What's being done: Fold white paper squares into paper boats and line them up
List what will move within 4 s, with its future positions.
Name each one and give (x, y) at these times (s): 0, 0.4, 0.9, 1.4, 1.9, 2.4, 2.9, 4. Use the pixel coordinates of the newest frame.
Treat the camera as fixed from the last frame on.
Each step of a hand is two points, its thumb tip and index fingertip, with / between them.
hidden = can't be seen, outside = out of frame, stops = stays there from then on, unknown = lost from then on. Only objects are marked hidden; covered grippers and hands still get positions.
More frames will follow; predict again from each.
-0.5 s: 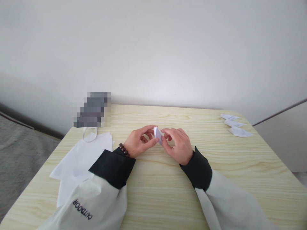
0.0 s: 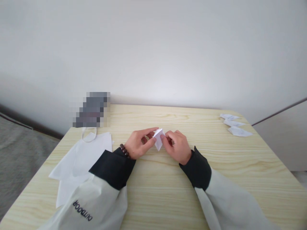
left hand: (156, 139)/(159, 130) (154, 137)/(157, 133) (155, 137)/(158, 132) (158, 138)/(159, 132) (158, 138)/(160, 130) (155, 133)/(159, 129) (156, 134)/(159, 130) (158, 134)/(156, 133)
right hand: (161, 137)/(165, 144) (160, 139)/(164, 147) (162, 139)/(160, 135) (162, 141)/(160, 136) (164, 139)/(160, 135) (166, 138)/(159, 137) (165, 141)/(157, 139) (166, 138)/(163, 135)

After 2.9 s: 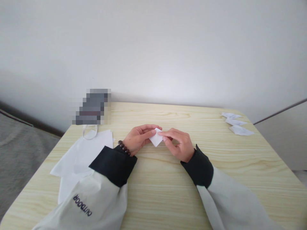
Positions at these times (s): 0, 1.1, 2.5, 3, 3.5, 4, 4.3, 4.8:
left hand: (157, 131)/(160, 128) (158, 131)/(157, 130) (161, 142)/(157, 130) (161, 142)/(157, 130) (160, 133)/(157, 131) (160, 134)/(158, 132) stops
right hand: (165, 138)/(158, 136) (167, 136)/(164, 132) stops

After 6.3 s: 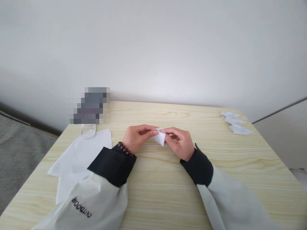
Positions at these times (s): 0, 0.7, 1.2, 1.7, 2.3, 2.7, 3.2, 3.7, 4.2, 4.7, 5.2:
right hand: (164, 136)/(160, 134) (162, 137)/(160, 133) (166, 135)/(161, 132) (165, 136)/(162, 135) (167, 135)/(163, 134) (161, 139)/(161, 132) (162, 136)/(164, 133) (164, 133)/(166, 131) (164, 131)/(165, 133) (162, 137)/(162, 138) (164, 133)/(165, 137)

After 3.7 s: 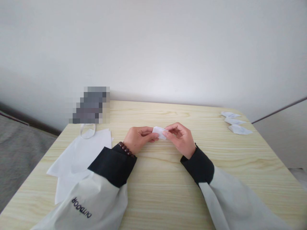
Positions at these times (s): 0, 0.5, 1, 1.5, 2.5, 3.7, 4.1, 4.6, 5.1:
folded white paper: (160, 133) (160, 136) (156, 139) (159, 134) (158, 135) (158, 136) (160, 141) (155, 137) (155, 140)
left hand: (160, 135)/(160, 133) (159, 131)/(158, 131) (158, 131)/(158, 131) (160, 134)/(158, 129) (163, 144)/(161, 140) (158, 131)/(156, 144) (160, 134)/(157, 143) (158, 132)/(158, 133) (157, 132)/(157, 132)
right hand: (164, 133)/(166, 131) (165, 131)/(165, 133) (162, 137)/(162, 137) (164, 133)/(166, 137) (163, 134)/(164, 137) (164, 137)/(169, 144) (163, 137)/(170, 144) (162, 141)/(167, 148) (162, 140)/(167, 148)

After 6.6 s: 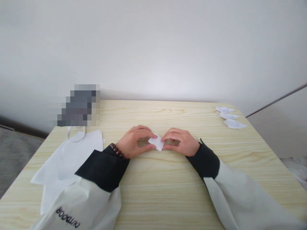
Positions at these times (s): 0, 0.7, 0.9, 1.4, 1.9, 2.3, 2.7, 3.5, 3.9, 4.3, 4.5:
left hand: (155, 146)/(158, 138) (156, 146)/(158, 142) (153, 141)/(156, 140) (151, 138)/(153, 139) (153, 140)/(153, 140) (152, 137)/(153, 139) stops
right hand: (163, 148)/(162, 143) (163, 147)/(162, 145) (162, 144)/(161, 144) (161, 142)/(162, 140) (162, 139)/(162, 141) (163, 138)/(164, 142) (162, 137)/(166, 142) (160, 138)/(165, 141) (160, 137)/(165, 142) (159, 140)/(163, 140) (159, 140)/(163, 141)

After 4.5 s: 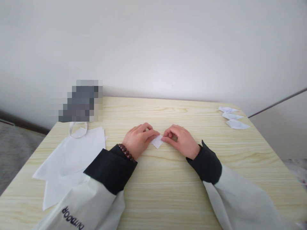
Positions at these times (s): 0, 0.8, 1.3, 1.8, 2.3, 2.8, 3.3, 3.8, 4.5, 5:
folded white paper: (157, 141) (157, 138) (159, 138) (159, 138) (159, 137) (161, 130) (160, 135) (160, 136) (160, 140) (157, 140)
left hand: (155, 135)/(159, 133) (158, 134)/(157, 131) (160, 136)/(159, 132) (159, 135)/(160, 134) (160, 136)/(160, 136) (157, 129)/(159, 136) (159, 136)/(157, 125) (159, 137)/(159, 138) (156, 137)/(156, 138) (152, 138)/(156, 137)
right hand: (162, 138)/(165, 139) (162, 136)/(163, 136) (165, 137)/(166, 141) (166, 136)/(166, 141) (166, 136)/(167, 140) (169, 133)/(167, 133) (165, 137)/(164, 131) (165, 136)/(164, 134) (165, 139)/(161, 137) (167, 139)/(160, 138)

